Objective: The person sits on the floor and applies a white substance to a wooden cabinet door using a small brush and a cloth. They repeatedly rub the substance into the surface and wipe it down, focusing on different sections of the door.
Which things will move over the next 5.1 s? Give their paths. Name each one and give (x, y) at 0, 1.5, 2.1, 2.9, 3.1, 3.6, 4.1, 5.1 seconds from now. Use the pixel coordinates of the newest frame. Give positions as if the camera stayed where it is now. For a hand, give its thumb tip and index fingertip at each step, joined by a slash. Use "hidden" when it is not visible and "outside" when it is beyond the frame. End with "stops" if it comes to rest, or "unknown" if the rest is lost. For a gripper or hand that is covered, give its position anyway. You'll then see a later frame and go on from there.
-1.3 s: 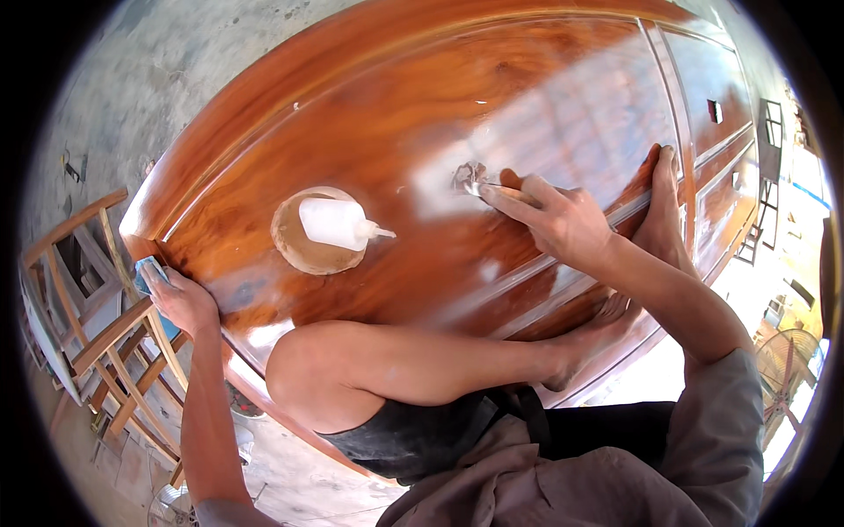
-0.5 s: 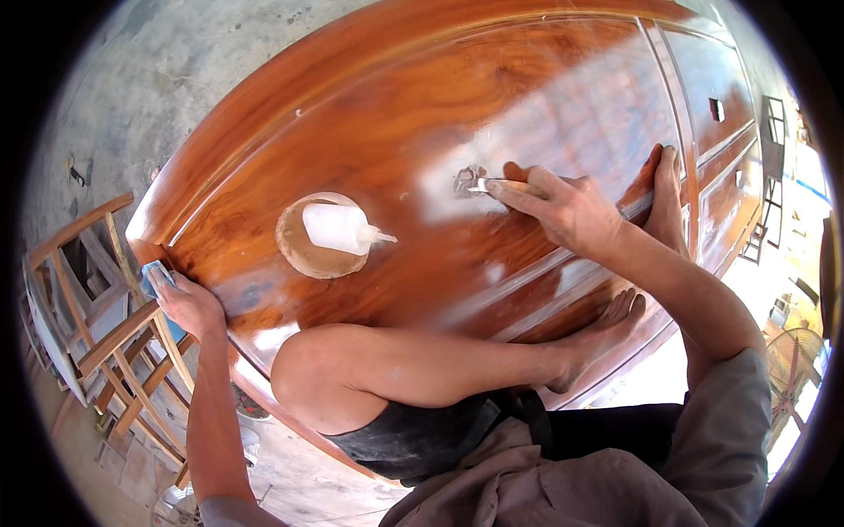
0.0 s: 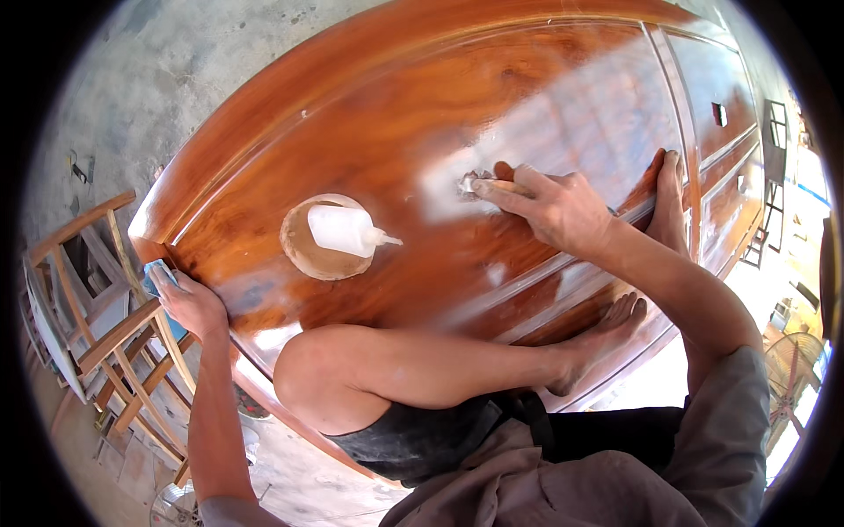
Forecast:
narrow metal scraper tool: (506, 188) (519, 178) (533, 176) (478, 202) (496, 236) (573, 251) stops
blue and white sanding cloth: (158, 275) (157, 279) (157, 276) (158, 275) (161, 277) (326, 294) (478, 321) (519, 192)
left hand: (175, 272)/(153, 266) (175, 275)/(152, 267) (175, 271)/(152, 267) (175, 270)/(156, 267) (172, 262)/(147, 268) (308, 312)/(224, 258) (435, 315)/(449, 298) (178, 279)/(170, 295)
right hand: (530, 198)/(478, 185) (524, 197)/(476, 187) (550, 195)/(507, 176) (496, 214)/(454, 196) (518, 247)/(504, 223) (529, 293)/(524, 256) (488, 307)/(462, 277) (504, 223)/(509, 170)

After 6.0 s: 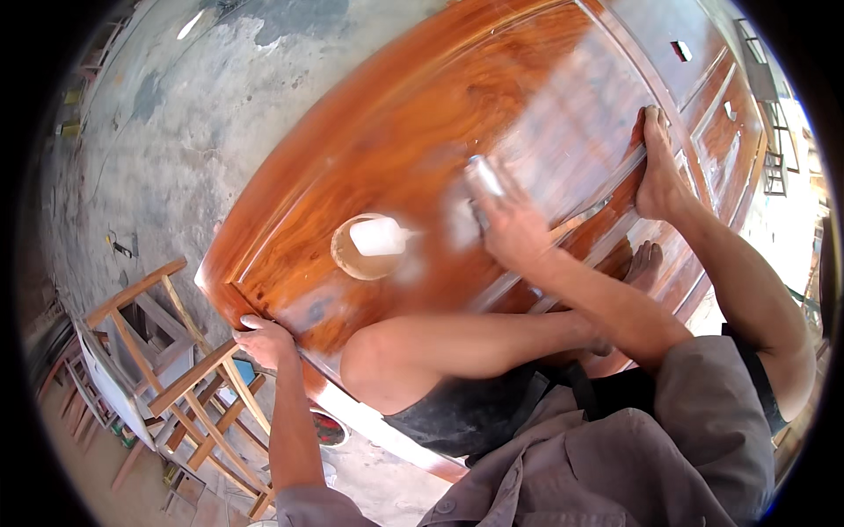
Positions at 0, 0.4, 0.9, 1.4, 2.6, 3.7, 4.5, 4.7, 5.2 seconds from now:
blue and white sanding cloth: (484, 182) (469, 195) (512, 154) (464, 193) (484, 203) (505, 176) (472, 207) (514, 170) (538, 139)
right hand: (494, 207)/(481, 164) (468, 220)/(458, 183) (497, 187)/(487, 151) (484, 214)/(465, 178) (493, 228)/(484, 190) (503, 220)/(488, 184) (484, 240)/(465, 201) (504, 216)/(493, 177) (556, 161)/(539, 112)

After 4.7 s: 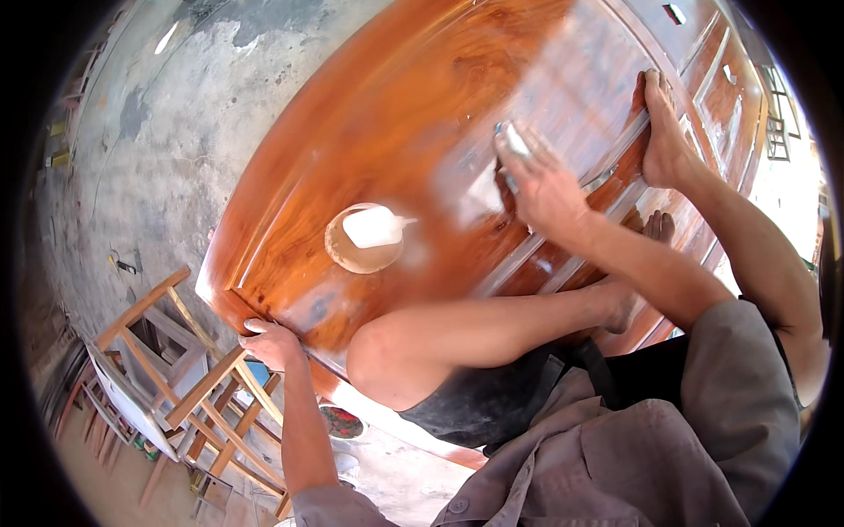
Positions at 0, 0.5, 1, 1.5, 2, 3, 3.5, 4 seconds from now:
blue and white sanding cloth: (514, 144) (537, 109) (514, 121) (452, 188) (514, 125) (484, 180) (447, 136) (476, 101)
right hand: (507, 193)/(493, 153) (559, 132)/(535, 81) (523, 163)/(501, 120) (492, 201)/(453, 165) (521, 179)/(496, 138) (515, 203)/(479, 174) (477, 153)/(448, 122) (475, 140)/(455, 108)

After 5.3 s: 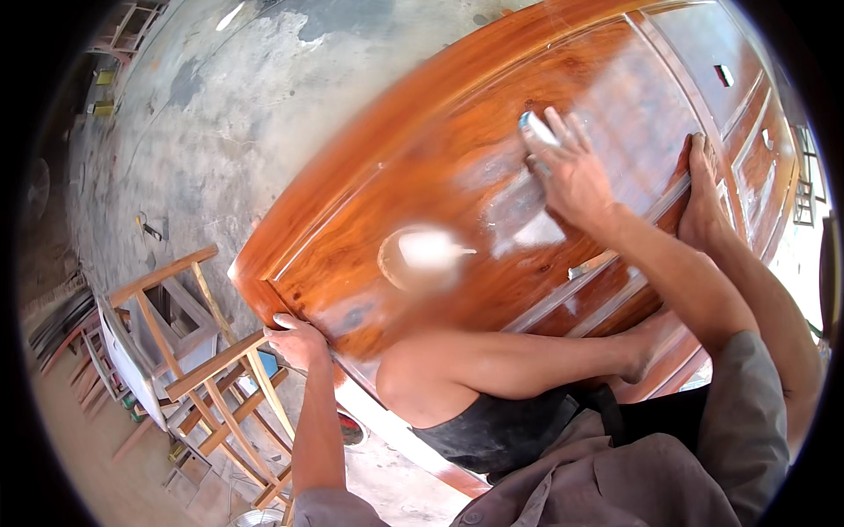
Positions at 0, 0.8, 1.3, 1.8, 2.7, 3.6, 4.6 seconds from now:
blue and white sanding cloth: (538, 132) (492, 176) (542, 139) (494, 186) (507, 183) (546, 139) (607, 127)
right hand: (530, 171)/(512, 139) (502, 207)/(484, 177) (533, 188)/(518, 156) (510, 217)/(490, 190) (520, 211)/(498, 183) (537, 177)/(525, 149) (603, 148)/(593, 128)

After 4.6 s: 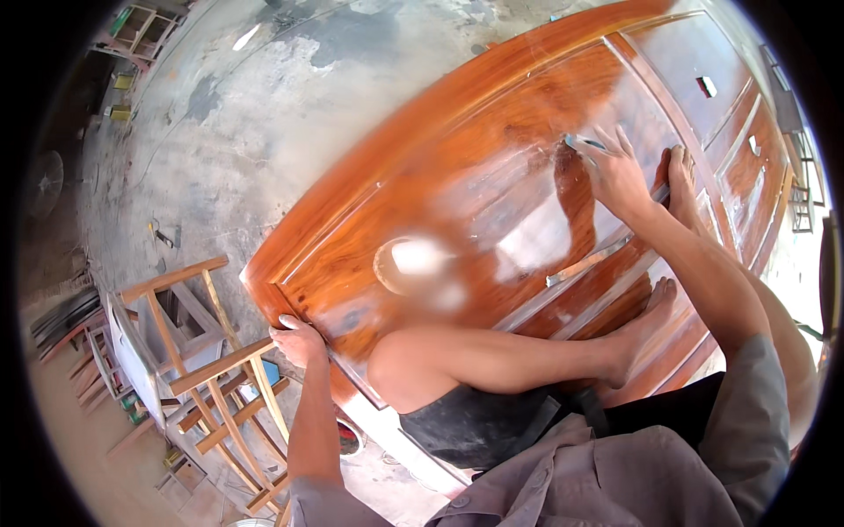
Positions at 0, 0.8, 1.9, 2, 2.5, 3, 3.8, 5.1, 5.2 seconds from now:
narrow metal scraper tool: (588, 262) (604, 252) (514, 219) (556, 196) hidden hidden (534, 237) (480, 311) (479, 312)
blue and white sanding cloth: (583, 145) (256, 268) (272, 236) stops
left hand: (282, 314)/(272, 327) (270, 254)/(268, 262) (284, 234)/(272, 235) (282, 234)/(270, 236) (276, 235)/(267, 243) (282, 230)/(272, 239) (280, 238)/(262, 247) (287, 233)/(274, 246) (288, 233)/(275, 249)
right hand: (580, 164)/(570, 147) (558, 287)/(550, 269) (523, 226)/(536, 190) (562, 213)/(582, 185) (626, 209)/(640, 188) (630, 209)/(639, 195) (513, 237)/(513, 222) (480, 315)/(476, 303) (481, 317)/(475, 303)

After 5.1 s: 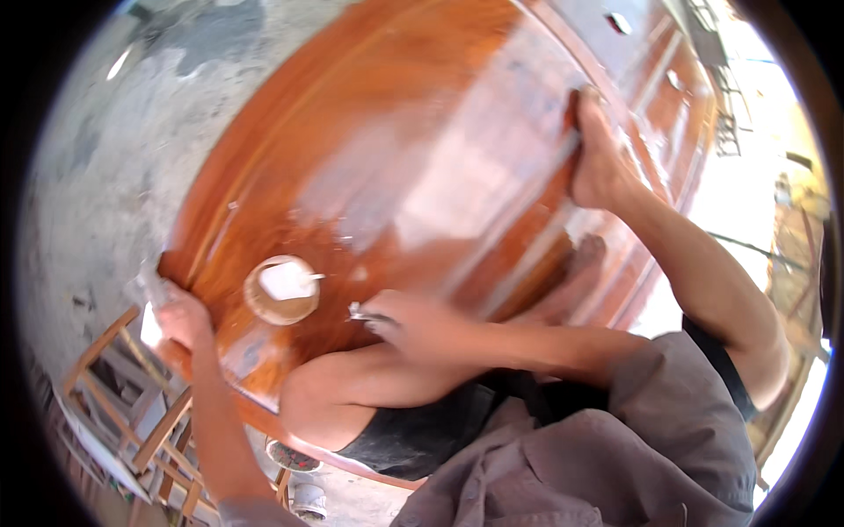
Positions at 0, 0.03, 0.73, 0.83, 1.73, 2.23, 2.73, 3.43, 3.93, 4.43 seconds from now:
narrow metal scraper tool: (376, 318) (375, 317) (379, 184) (380, 183) (386, 198) (396, 200) (396, 215) (436, 357) (463, 322) (423, 310)
left hand: (167, 277)/(162, 293) (168, 276)/(164, 296) (165, 280)/(152, 277) (166, 280)/(152, 276) (169, 284)/(155, 284) (164, 283)/(151, 285) (166, 283)/(151, 285) (164, 283)/(150, 279) (166, 281)/(155, 276) (166, 274)/(153, 271)
right hand: (375, 325)/(367, 312) (378, 325)/(367, 310) (403, 206)/(371, 178) (410, 204)/(373, 178) (390, 208)/(380, 190) (391, 213)/(383, 209) (388, 217)/(385, 224) (377, 296)/(378, 306) (395, 284)/(405, 299) (399, 289)/(385, 284)

